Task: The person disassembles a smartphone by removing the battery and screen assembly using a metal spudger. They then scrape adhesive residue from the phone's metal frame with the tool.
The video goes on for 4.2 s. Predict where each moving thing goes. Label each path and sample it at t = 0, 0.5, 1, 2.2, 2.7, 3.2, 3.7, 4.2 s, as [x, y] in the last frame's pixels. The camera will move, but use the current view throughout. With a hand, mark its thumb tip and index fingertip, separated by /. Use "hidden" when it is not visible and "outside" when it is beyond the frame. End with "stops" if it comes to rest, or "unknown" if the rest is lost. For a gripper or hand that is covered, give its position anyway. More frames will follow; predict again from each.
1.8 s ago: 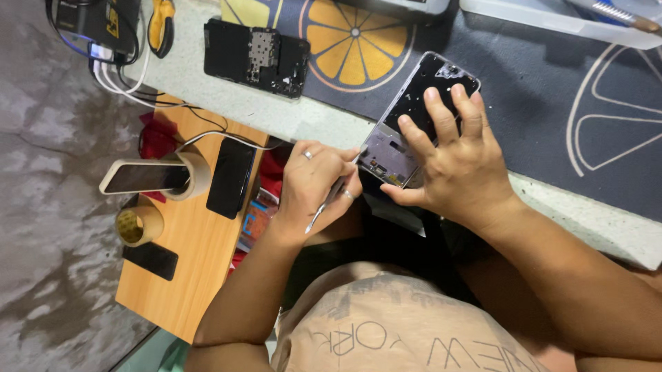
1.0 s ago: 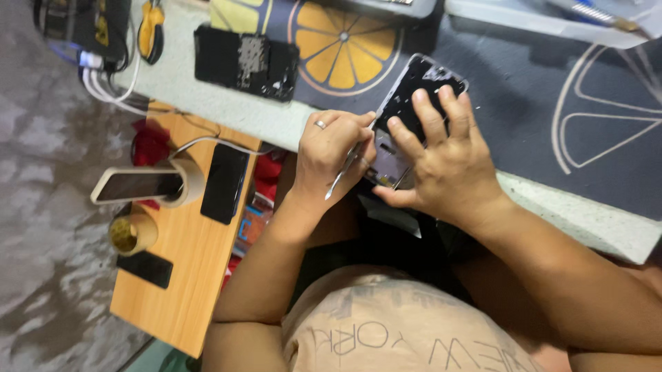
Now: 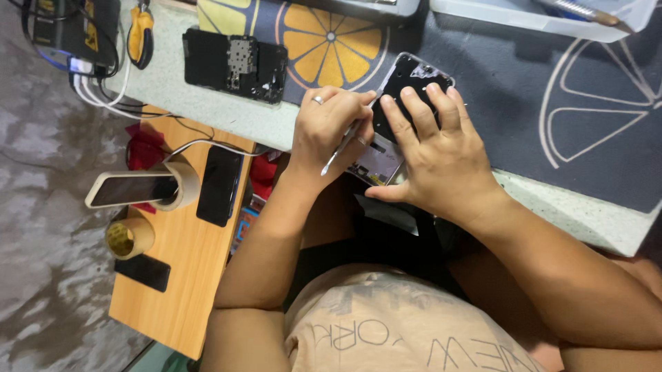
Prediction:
smartphone metal frame: [399, 122] [396, 121] [400, 117] [431, 116] [429, 114] stops
metal spudger: [346, 138] [312, 197] [311, 200] [303, 127] [322, 156] stops
left hand: [364, 120]/[367, 109] [331, 180]/[325, 176] [330, 184]/[322, 180] [328, 110]/[317, 101] [349, 135]/[342, 126] [352, 135]/[341, 131] [352, 129]/[342, 127] [353, 128]/[343, 126]
right hand: [370, 194]/[388, 100] [369, 197]/[387, 101] [376, 196]/[388, 101] [376, 152]/[409, 87] [379, 134]/[410, 79] stops

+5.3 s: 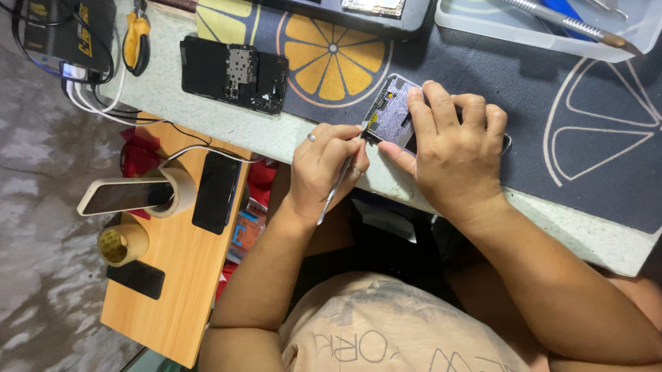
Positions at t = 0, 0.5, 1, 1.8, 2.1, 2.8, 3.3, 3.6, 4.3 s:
metal spudger: [342, 173] [343, 166] [337, 167] [336, 165] [342, 156] [345, 149] [344, 156] [345, 153] [318, 150]
left hand: [362, 144]/[355, 143] [364, 143]/[356, 139] [361, 147]/[353, 143] [364, 141]/[355, 136] [366, 136]/[357, 130] [368, 132]/[359, 126] [368, 131]/[359, 127] [368, 132]/[359, 128] [359, 124]/[352, 124]

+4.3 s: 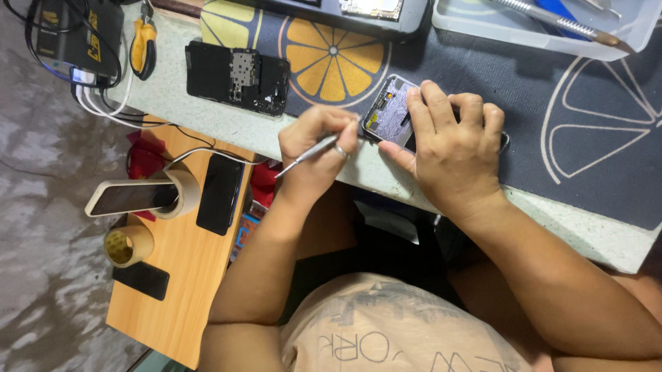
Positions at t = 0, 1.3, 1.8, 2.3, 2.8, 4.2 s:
metal spudger: [318, 148] [339, 161] [345, 155] [338, 160] [323, 158] [342, 165]
left hand: [357, 122]/[350, 122] [368, 129]/[359, 131] [368, 129]/[359, 129] [366, 130]/[357, 129] [348, 145]/[346, 124] [360, 162]/[360, 137]

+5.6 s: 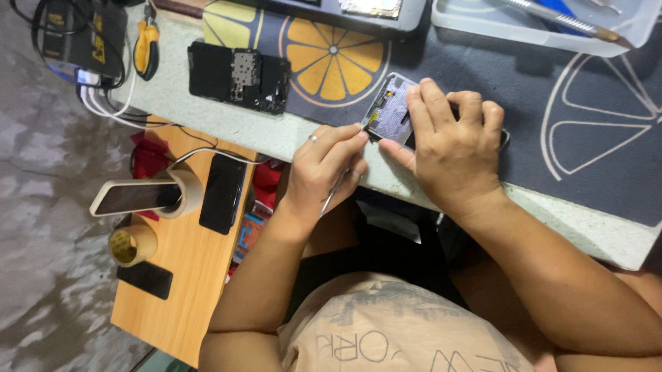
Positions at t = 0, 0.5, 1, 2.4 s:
metal spudger: [343, 170] [346, 170] [348, 167] [352, 156]
left hand: [360, 154]/[363, 135] [363, 155]/[366, 134] [364, 153]/[366, 134] [369, 141]/[371, 124]

